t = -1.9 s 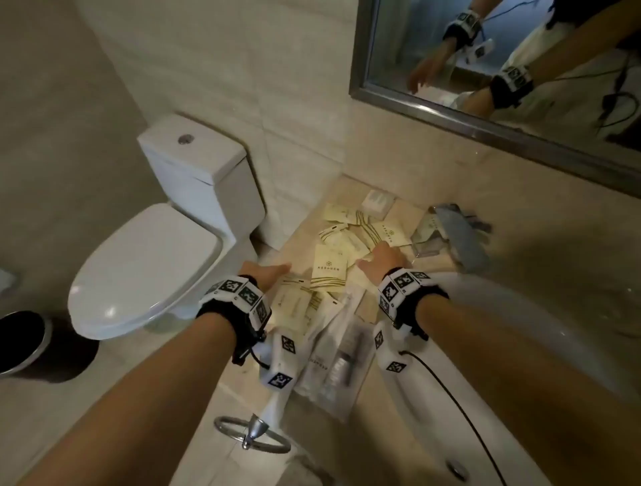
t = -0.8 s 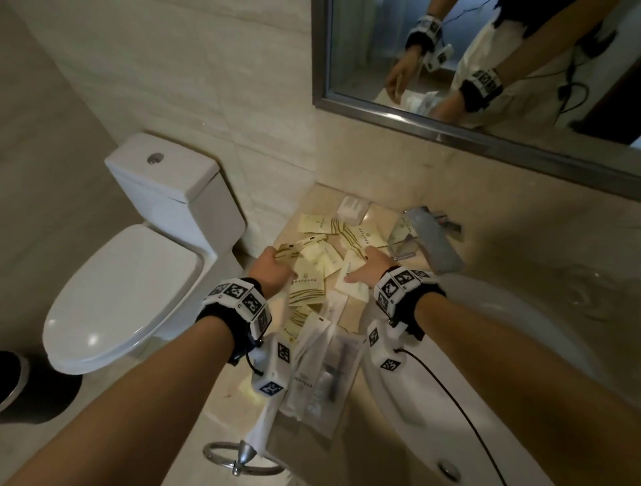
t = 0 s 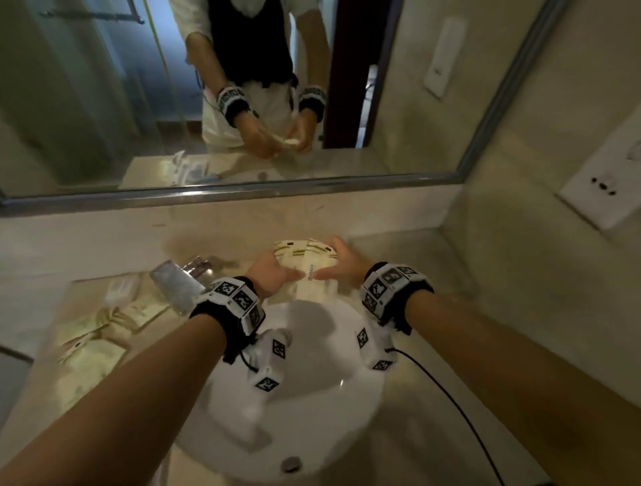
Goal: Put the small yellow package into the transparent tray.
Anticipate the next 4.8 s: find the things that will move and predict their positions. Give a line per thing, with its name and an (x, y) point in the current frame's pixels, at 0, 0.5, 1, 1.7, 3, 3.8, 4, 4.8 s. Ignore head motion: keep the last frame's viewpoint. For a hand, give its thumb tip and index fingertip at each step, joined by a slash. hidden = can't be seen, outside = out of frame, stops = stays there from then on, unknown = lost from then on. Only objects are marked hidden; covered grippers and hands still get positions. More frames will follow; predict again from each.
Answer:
small yellow packet: (319, 269) (368, 293) (375, 293) (378, 295) (371, 299) (402, 295) (413, 299) (418, 323)
small yellow packet: (290, 253) (347, 277) (356, 277) (359, 278) (350, 283) (345, 286) (353, 287) (351, 283)
transparent tray: hidden (419, 280) (416, 277) (418, 278) (440, 329) (438, 324) stops
left hand: (303, 278)/(301, 264) (356, 292)/(352, 285) (365, 290)/(362, 284) (369, 293)/(366, 284) (361, 301)/(358, 290) (360, 298)/(356, 295) (368, 300)/(366, 293) (361, 298)/(361, 294)
right hand: (312, 276)/(321, 251) (428, 292)/(425, 307) (444, 278)/(413, 292) (448, 296)/(410, 297) (440, 347)/(443, 367) (428, 279)/(413, 297) (420, 305)/(421, 301) (430, 334)/(425, 338)

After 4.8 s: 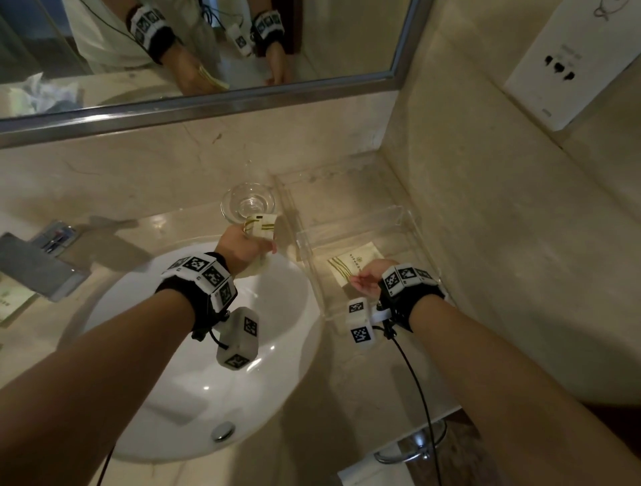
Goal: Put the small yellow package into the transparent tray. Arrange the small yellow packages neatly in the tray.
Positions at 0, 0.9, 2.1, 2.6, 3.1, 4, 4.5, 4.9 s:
small yellow packet: (355, 263) (328, 258) stops
small yellow packet: (260, 233) (274, 235) (329, 244) (357, 244) (378, 244) (402, 232) stops
left hand: (276, 249)/(274, 244) (284, 246)/(281, 235) (311, 232)/(312, 236) (310, 238)/(319, 230) (293, 236)/(298, 233) (216, 235)/(220, 236) outside outside
right hand: (364, 275)/(358, 280) (318, 232)/(319, 249) (350, 248)/(349, 244) unknown

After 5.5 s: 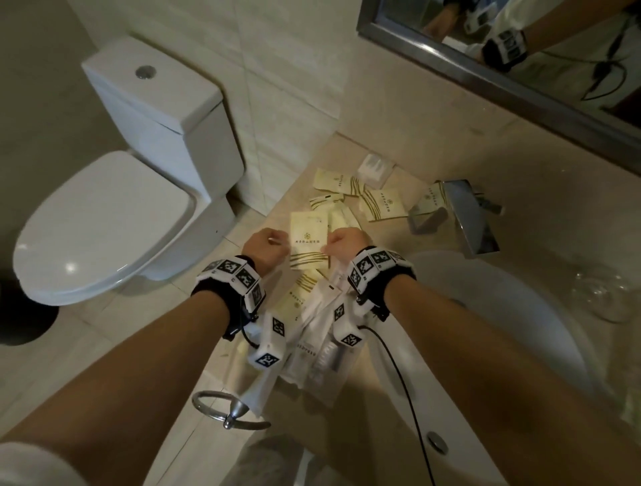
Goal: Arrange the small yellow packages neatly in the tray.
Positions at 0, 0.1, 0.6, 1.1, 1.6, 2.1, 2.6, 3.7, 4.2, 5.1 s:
small yellow packet: (342, 217) (342, 217) (334, 222) (351, 191) (535, 190) outside outside outside outside outside
small yellow packet: (309, 240) (306, 235) (299, 225) (312, 210) (477, 199) outside outside outside outside outside
left hand: (292, 248)/(287, 241) (296, 244)/(287, 233) (296, 229)/(295, 220) (304, 216)/(310, 208) (450, 197)/(461, 190) outside outside outside outside outside
right hand: (326, 251)/(328, 249) (323, 247)/(324, 248) (337, 228)/(353, 208) (359, 196)/(353, 187) (557, 209)/(550, 192) outside outside outside outside outside

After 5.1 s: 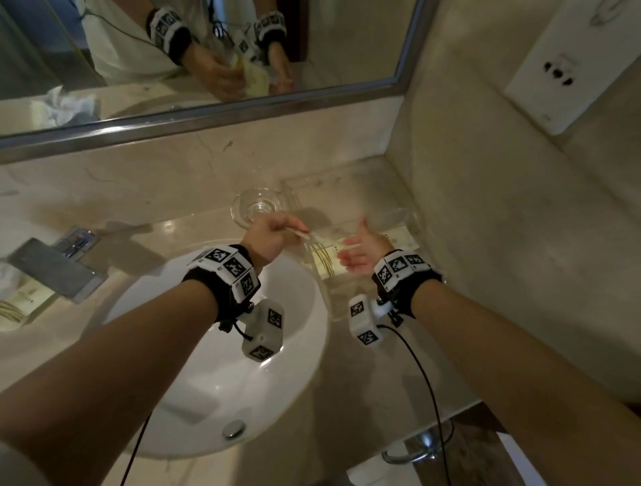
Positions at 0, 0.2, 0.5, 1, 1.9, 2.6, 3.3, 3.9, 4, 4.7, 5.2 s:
small yellow packet: (317, 251) (333, 249) (368, 251) (392, 245) hidden (398, 236) stops
small yellow packet: (25, 303) (25, 303) (25, 303) (25, 303) (25, 303) (25, 303) (4, 314) (13, 349) (10, 352) outside (157, 229)
small yellow packet: outside outside outside outside outside outside outside outside outside outside (128, 244)
left hand: (299, 241)/(306, 231) (311, 248)/(323, 237) (305, 244)/(314, 221) (310, 244)/(318, 229) (283, 233)/(292, 219) outside outside outside outside outside (143, 242)/(122, 249)
right hand: (358, 216)/(341, 244) (340, 238)/(335, 245) (380, 247)/(381, 244) (411, 237)/(412, 238) (382, 204)/(377, 204) outside (49, 329)/(25, 293) (33, 339)/(50, 320) (33, 344)/(41, 320) outside (188, 236)/(194, 224)

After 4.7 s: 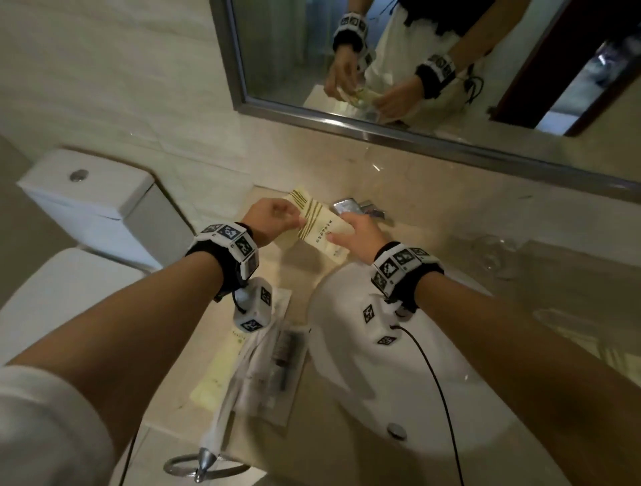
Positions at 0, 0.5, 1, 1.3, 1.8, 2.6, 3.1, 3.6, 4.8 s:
small yellow packet: (325, 230) (516, 254) outside (622, 376) (607, 357) outside stops
small yellow packet: (296, 208) (455, 246) (552, 299) (551, 306) (541, 307) (639, 343) (628, 357) outside outside
left hand: (308, 217)/(303, 220) (465, 250)/(458, 249) (539, 306)/(556, 303) (541, 317)/(556, 310) (534, 320)/(548, 287) (624, 366)/(624, 358) (600, 334)/(608, 337) (617, 351)/(631, 358) (555, 299)/(570, 306)
right hand: (327, 234)/(327, 222) (502, 264)/(496, 254) (638, 381)/(633, 382) (602, 379)/(603, 379) (596, 358)/(592, 360) outside/(624, 337) (640, 369)/(627, 367) outside outside

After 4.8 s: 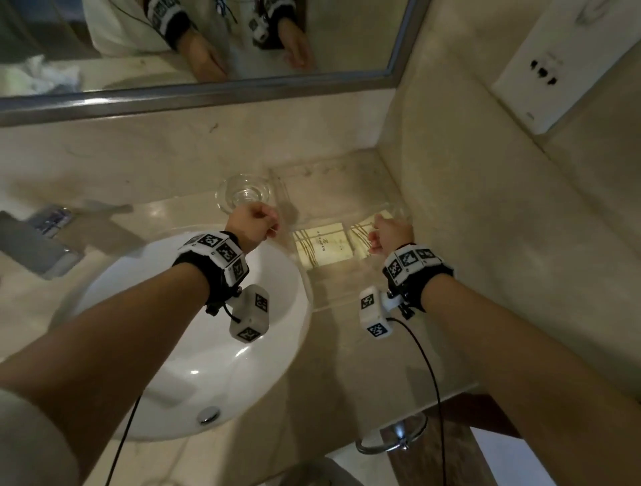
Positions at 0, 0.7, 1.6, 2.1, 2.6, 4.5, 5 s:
long yellow packet: hidden hidden outside outside outside (359, 265) hidden
long yellow packet: hidden outside outside outside outside (283, 247) (275, 259)
left hand: (272, 216)/(276, 218) outside outside outside outside (298, 244)/(296, 248) (293, 245)/(292, 248)
right hand: (374, 219)/(370, 228) outside outside outside outside (397, 256)/(396, 247) unknown

